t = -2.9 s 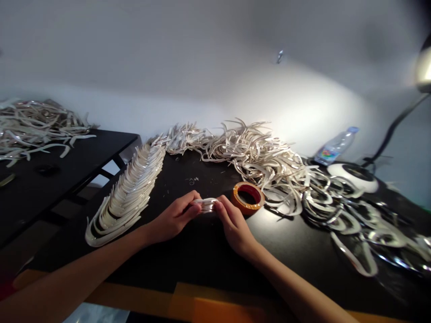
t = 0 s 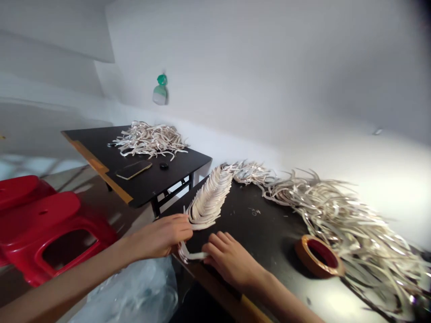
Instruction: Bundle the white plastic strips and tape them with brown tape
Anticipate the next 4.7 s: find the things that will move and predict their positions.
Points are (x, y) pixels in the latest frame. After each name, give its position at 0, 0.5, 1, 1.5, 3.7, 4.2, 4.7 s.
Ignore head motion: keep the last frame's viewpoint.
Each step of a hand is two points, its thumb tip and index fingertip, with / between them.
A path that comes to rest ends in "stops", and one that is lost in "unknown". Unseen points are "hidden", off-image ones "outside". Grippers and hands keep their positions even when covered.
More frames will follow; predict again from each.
bundle of white plastic strips: (188, 255) (189, 246) (185, 243) hidden hidden hidden hidden
bundle of white plastic strips: hidden hidden hidden hidden hidden (288, 223) (284, 235)
roll of brown tape: (319, 257) (319, 257) (319, 257) (311, 251) hidden hidden (348, 252)
left hand: (183, 238)/(185, 243) (184, 250)/(195, 225) (185, 241)/(194, 218) (223, 244)/(237, 227) unknown
right hand: (204, 259)/(205, 255) (199, 251)/(194, 227) (215, 268)/(211, 239) (316, 240)/(307, 234) unknown

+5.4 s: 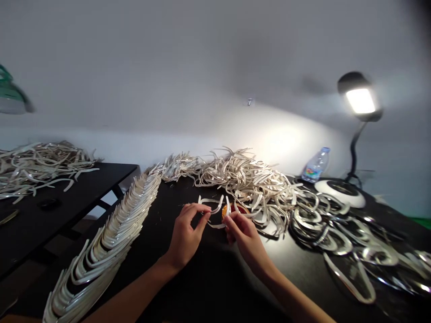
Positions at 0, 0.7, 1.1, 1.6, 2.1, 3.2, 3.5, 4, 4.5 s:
bundle of white plastic strips: (220, 214) (218, 205) (222, 212) (221, 211) (245, 199) (227, 215) (228, 213) (227, 212) (217, 254)
left hand: (208, 213)/(212, 214) (208, 209)/(206, 208) (220, 223)/(214, 209) (221, 225)/(218, 221) (199, 215)/(212, 207) (220, 228)/(217, 220) (216, 223)/(223, 217) (217, 227)/(224, 219) (228, 246)/(229, 256)
right hand: (224, 216)/(226, 226) (240, 210)/(238, 212) (229, 220)/(228, 225) (223, 223)/(220, 226) (242, 206)/(242, 211) (232, 215)/(228, 220) (236, 212)/(230, 216) (230, 216)/(228, 220) (215, 232)/(221, 241)

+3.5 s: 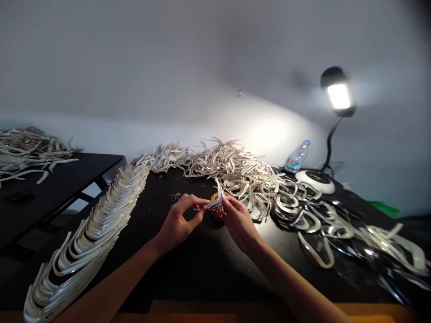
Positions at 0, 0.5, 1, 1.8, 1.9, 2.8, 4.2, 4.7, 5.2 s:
bundle of white plastic strips: (216, 200) (215, 199) (205, 237) (198, 250) (198, 251) (209, 238) (208, 244) (194, 224) (198, 226)
roll of brown tape: (218, 207) (218, 207) (218, 207) (218, 207) (223, 208) (204, 213) (208, 224) (225, 208) (221, 218)
left hand: (204, 210)/(211, 204) (205, 213)/(212, 206) (215, 229)/(216, 239) (199, 258)/(208, 233) (200, 257)/(212, 234) (200, 271)/(222, 261) (205, 275)/(220, 267) (192, 235)/(217, 227) (202, 223)/(207, 228)
right hand: (224, 198)/(218, 203) (218, 202)/(216, 206) (203, 218)/(209, 226) (212, 216)/(225, 223) (225, 202)/(236, 210) (203, 219)/(196, 209) (199, 231)/(193, 220) (228, 202)/(223, 193) (226, 219)/(213, 202)

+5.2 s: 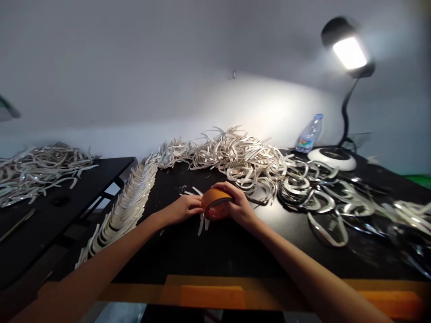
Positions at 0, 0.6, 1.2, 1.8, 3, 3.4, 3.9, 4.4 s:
bundle of white plastic strips: (202, 214) (213, 222) (212, 225) (213, 229) (187, 256) (191, 235) (173, 270) (80, 312)
roll of brown tape: (217, 204) (210, 202) (207, 205) (207, 214) (233, 205) stops
left hand: (205, 211)/(211, 215) (203, 207)/(207, 207) (200, 206)/(209, 207) (205, 209)/(211, 212) (190, 244)/(204, 238) (201, 249)/(194, 237) (169, 278)/(174, 271) outside/(86, 299)
right hand: (226, 205)/(212, 190) (216, 203)/(205, 191) (209, 204)/(199, 194) (209, 213)/(199, 201) (208, 216)/(194, 216) (202, 231)/(183, 226) (180, 265)/(178, 271) (89, 312)/(80, 319)

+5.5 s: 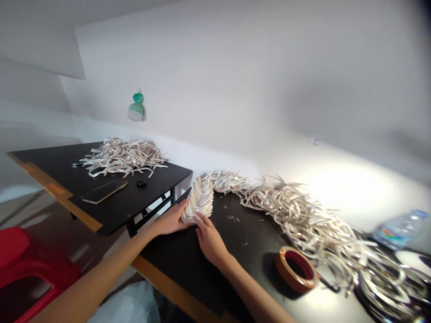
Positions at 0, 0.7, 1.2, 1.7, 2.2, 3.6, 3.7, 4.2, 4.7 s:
bundle of white plastic strips: hidden hidden (365, 240) (290, 244) (266, 236) (265, 244) (266, 245) (277, 242) (292, 242)
nested row of white strips: (200, 199) (204, 209) stops
left hand: (191, 224)/(189, 201) (216, 226)/(219, 206) (262, 239)/(266, 231) (283, 274)/(284, 248) (261, 233)/(259, 234) (268, 234)/(266, 245) (269, 235)/(265, 245) (268, 241)/(266, 253) (258, 263)/(258, 263)
right hand: (200, 230)/(190, 217) (309, 253)/(306, 247) (366, 242)/(357, 242) (298, 261)/(292, 253) (282, 252)/(279, 239) (275, 256)/(271, 256) (274, 258)/(270, 255) (283, 252)/(281, 243) (300, 246)/(299, 237)

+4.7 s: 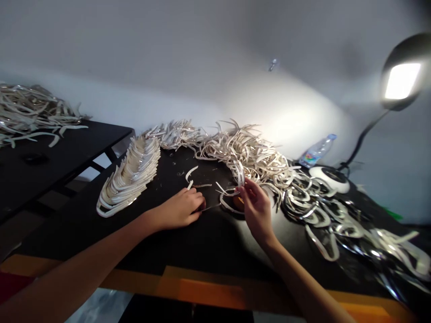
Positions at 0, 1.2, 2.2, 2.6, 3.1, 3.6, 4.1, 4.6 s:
bundle of white plastic strips: (234, 187) (226, 196) (224, 190) (226, 189) (227, 191) (225, 191) (227, 191) (223, 192)
left hand: (202, 215)/(203, 214) (211, 200)/(214, 198) (217, 211)/(221, 206) (215, 211)/(224, 206) (217, 209)/(218, 206) (213, 211)/(217, 208) (215, 210)/(219, 208) (217, 215)/(218, 215)
right hand: (240, 188)/(241, 180) (239, 192)/(242, 190) (224, 202)/(227, 203) (224, 204)/(225, 201) (223, 205)/(223, 204) (222, 204)/(222, 203) (223, 203)/(220, 200) (219, 207)/(219, 207)

